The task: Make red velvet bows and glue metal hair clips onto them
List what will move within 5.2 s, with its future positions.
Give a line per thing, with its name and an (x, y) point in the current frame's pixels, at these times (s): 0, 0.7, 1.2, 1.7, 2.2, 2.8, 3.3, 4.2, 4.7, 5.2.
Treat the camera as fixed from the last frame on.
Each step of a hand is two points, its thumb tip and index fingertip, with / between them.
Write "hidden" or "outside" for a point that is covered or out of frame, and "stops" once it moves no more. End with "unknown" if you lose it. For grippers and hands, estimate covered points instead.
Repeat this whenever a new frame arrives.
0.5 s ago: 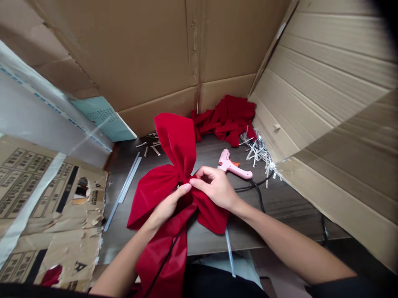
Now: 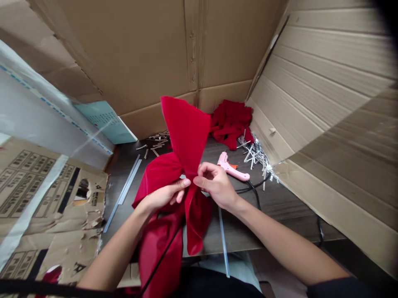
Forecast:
red velvet bow: (192, 182) (188, 183) (192, 185) (192, 187) (186, 183) (180, 181) (177, 180) (183, 185) stops
pink hot glue gun: (229, 168) (229, 168) (229, 168) (229, 168) (229, 168) (229, 168) (228, 160) (217, 188) (217, 190) (217, 195)
left hand: (190, 180)/(180, 202) (189, 180)/(186, 179) (192, 180)/(193, 186) (193, 185)/(190, 190) (185, 180)/(184, 180) (180, 181)/(183, 177) (177, 180)/(180, 176) (179, 185)/(186, 181) stops
right hand: (192, 180)/(201, 180) (188, 178)/(195, 180) (192, 180)/(198, 180) (190, 186)/(198, 184) (193, 181)/(188, 179) (231, 158)/(228, 157) (234, 166)/(230, 161) (213, 201)/(218, 205) (213, 203)/(218, 207) (215, 206)/(222, 214)

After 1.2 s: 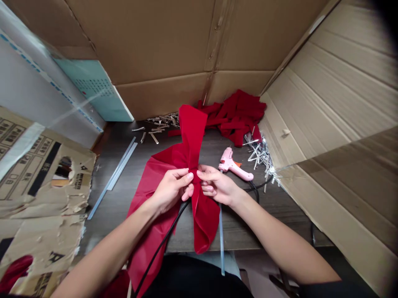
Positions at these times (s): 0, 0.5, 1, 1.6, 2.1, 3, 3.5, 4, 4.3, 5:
red velvet bow: (195, 179) (195, 181) (190, 176) (182, 173) (179, 172) (186, 179) (186, 180) (186, 178) (187, 178) (182, 173)
pink hot glue gun: (233, 166) (233, 166) (233, 166) (233, 166) (234, 156) (229, 187) (229, 189) (230, 196) (228, 192) (227, 167)
left hand: (197, 174)/(196, 181) (197, 180)/(193, 185) (190, 173)/(186, 173) (182, 174)/(186, 169) (179, 173)/(182, 168) (183, 178)/(189, 175) (184, 177)/(188, 175) (184, 176)/(189, 175) (185, 175)/(186, 174) (184, 164)/(187, 162)
right hand: (196, 174)/(201, 174) (194, 180)/(201, 178) (199, 176)/(192, 173) (241, 155)/(238, 154) (239, 163)/(236, 158) (223, 202)/(226, 206) (223, 204)/(227, 209) (225, 208)/(232, 218) (225, 204)/(229, 212) (231, 173)/(229, 166)

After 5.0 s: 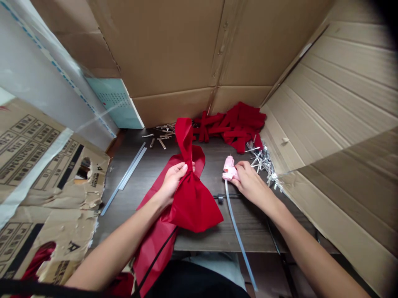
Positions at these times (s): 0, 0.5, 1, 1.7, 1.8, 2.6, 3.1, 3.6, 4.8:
red velvet bow: (189, 173) (194, 174) (197, 174) (197, 173) (191, 172) (193, 182) (193, 185) (194, 185) (196, 173)
pink hot glue gun: (231, 171) (234, 172) (234, 172) (234, 172) (236, 172) (258, 165) (238, 192) (238, 192) (248, 163)
left hand: (191, 164)/(194, 164) (196, 168)/(192, 175) (198, 171)/(197, 175) (198, 172)/(197, 171) (193, 169)/(194, 168) (191, 180)/(194, 179) (192, 183)/(195, 185) (191, 184)/(195, 184) (194, 170)/(195, 168)
right hand: (234, 177)/(233, 170) (195, 173)/(199, 177) (198, 170)/(203, 176) (204, 167)/(210, 174) (216, 163)/(219, 170) (252, 176)/(244, 179) (232, 205)/(232, 217) (232, 205)/(233, 220) (247, 170)/(249, 167)

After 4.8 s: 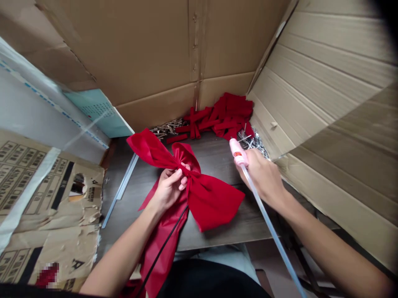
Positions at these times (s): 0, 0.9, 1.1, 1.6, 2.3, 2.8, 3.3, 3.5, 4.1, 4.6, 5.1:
pink hot glue gun: (239, 156) (233, 162) stops
right hand: (239, 162)/(242, 159) (186, 175)/(184, 169) (186, 174)/(186, 170) (199, 171)/(195, 164) (187, 177)/(190, 174) (186, 175)/(192, 173) (187, 176)/(193, 171) (187, 177)/(193, 172) (193, 174)/(193, 171) (190, 178)/(191, 175) (192, 180)/(195, 175)

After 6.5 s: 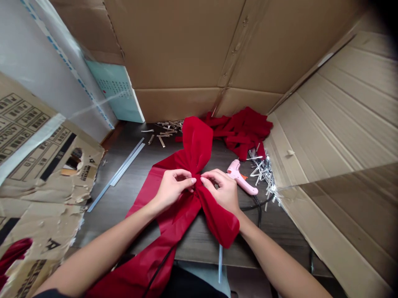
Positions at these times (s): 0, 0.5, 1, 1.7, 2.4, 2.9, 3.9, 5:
red velvet bow: (197, 184) (196, 184) (196, 186) (197, 183) (196, 179) (193, 182) (192, 182) (182, 173)
left hand: (199, 180)/(194, 179) (199, 183)/(194, 181) (198, 184)/(193, 184) (198, 181)/(189, 176) (195, 178)/(192, 184) (195, 175)/(192, 184) (194, 177)/(190, 176) (185, 168)/(181, 168)
right hand: (203, 178)/(201, 180) (198, 182)/(198, 181) (200, 183)/(199, 184) (201, 180)/(203, 170) (203, 182)/(198, 175) (198, 186)/(193, 182) (199, 187)/(190, 183) (214, 169)/(216, 176)

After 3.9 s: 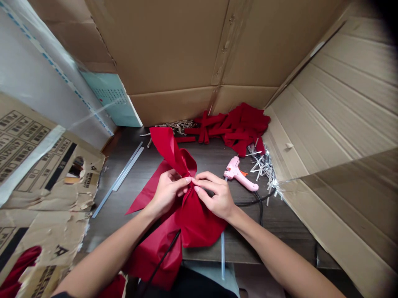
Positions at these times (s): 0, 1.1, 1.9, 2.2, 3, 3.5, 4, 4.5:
red velvet bow: (190, 183) (181, 174) (181, 175) (182, 175) (183, 174) (181, 174) (178, 170) (172, 170)
left hand: (192, 177)/(189, 177) (183, 170)/(180, 169) (183, 168)/(176, 173) (185, 169)/(177, 172) (186, 169)/(179, 172) (183, 168)/(177, 173) (177, 167)/(167, 176) (170, 166)/(154, 175)
right hand: (197, 187)/(189, 184) (212, 168)/(214, 175) (243, 253)/(237, 229) (233, 240)/(233, 214) (239, 250)/(238, 224) (245, 263)/(242, 234) (255, 286)/(249, 251) (259, 225)/(273, 238)

